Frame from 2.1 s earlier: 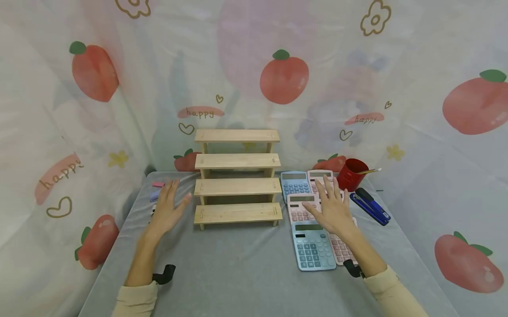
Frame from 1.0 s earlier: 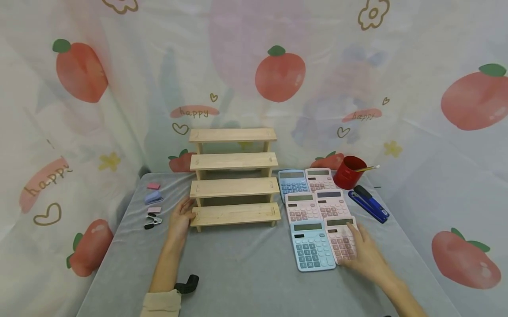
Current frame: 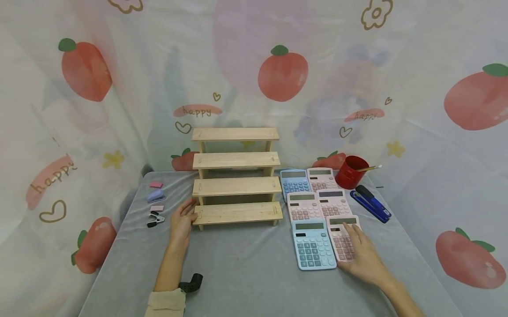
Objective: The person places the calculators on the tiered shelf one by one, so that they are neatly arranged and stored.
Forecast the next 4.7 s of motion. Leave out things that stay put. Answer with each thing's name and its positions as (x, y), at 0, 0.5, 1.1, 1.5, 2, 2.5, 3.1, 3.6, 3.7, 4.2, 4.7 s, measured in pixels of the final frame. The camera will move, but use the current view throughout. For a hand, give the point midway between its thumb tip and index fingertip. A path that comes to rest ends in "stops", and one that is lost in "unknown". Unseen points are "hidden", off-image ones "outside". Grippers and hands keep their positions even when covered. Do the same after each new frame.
pink calculator: (347, 239) (346, 239) (347, 231) (329, 200) (276, 155) (230, 132) (215, 128) stops
right hand: (343, 245) (343, 244) (348, 236) (331, 205) (274, 157) (224, 133) (206, 129) (218, 145) (228, 153) (284, 208) (306, 247)

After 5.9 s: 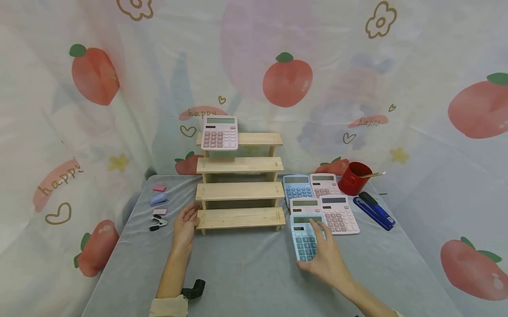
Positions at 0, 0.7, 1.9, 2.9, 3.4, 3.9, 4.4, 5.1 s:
blue calculator: (310, 239) (273, 147) (258, 132) stops
pink calculator: (339, 215) (339, 215) (339, 215) (338, 215) (337, 215) (338, 214) (330, 204) (261, 179)
right hand: (305, 242) (267, 149) (268, 149) (336, 221) (336, 220) (337, 218) (330, 210) (262, 187)

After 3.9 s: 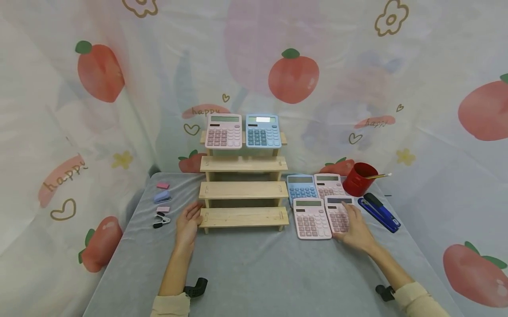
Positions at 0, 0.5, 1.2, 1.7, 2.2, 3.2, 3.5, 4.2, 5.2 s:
pink calculator: (342, 216) (334, 205) (265, 180) (238, 174) (227, 166) (226, 162) stops
right hand: (341, 220) (334, 212) (266, 187) (237, 180) (219, 169) (243, 185) (271, 198) (308, 226) (311, 214)

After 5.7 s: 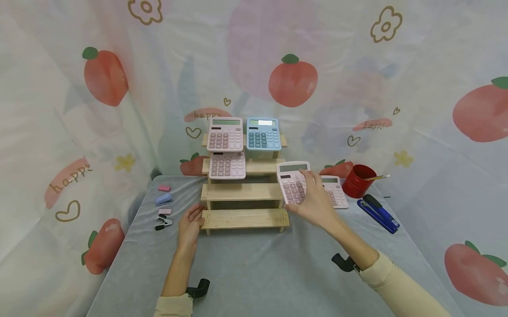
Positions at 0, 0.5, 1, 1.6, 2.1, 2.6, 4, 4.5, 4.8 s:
pink calculator: (296, 185) (267, 171) (263, 169) (263, 164) stops
right hand: (295, 188) (265, 173) (258, 173) (255, 165) (259, 165) (288, 178) (329, 197) (333, 194) (334, 197)

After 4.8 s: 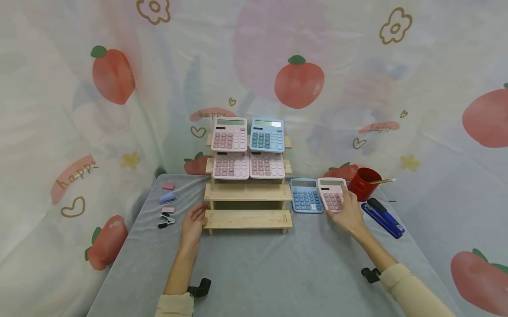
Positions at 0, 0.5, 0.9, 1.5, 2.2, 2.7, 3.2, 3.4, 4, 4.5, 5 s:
pink calculator: (334, 196) (308, 205) (279, 206) (250, 199) (232, 193) stops
right hand: (338, 200) (312, 213) (282, 215) (248, 206) (226, 199) (243, 203) (292, 199) (304, 197) (304, 201) (306, 201) (311, 201)

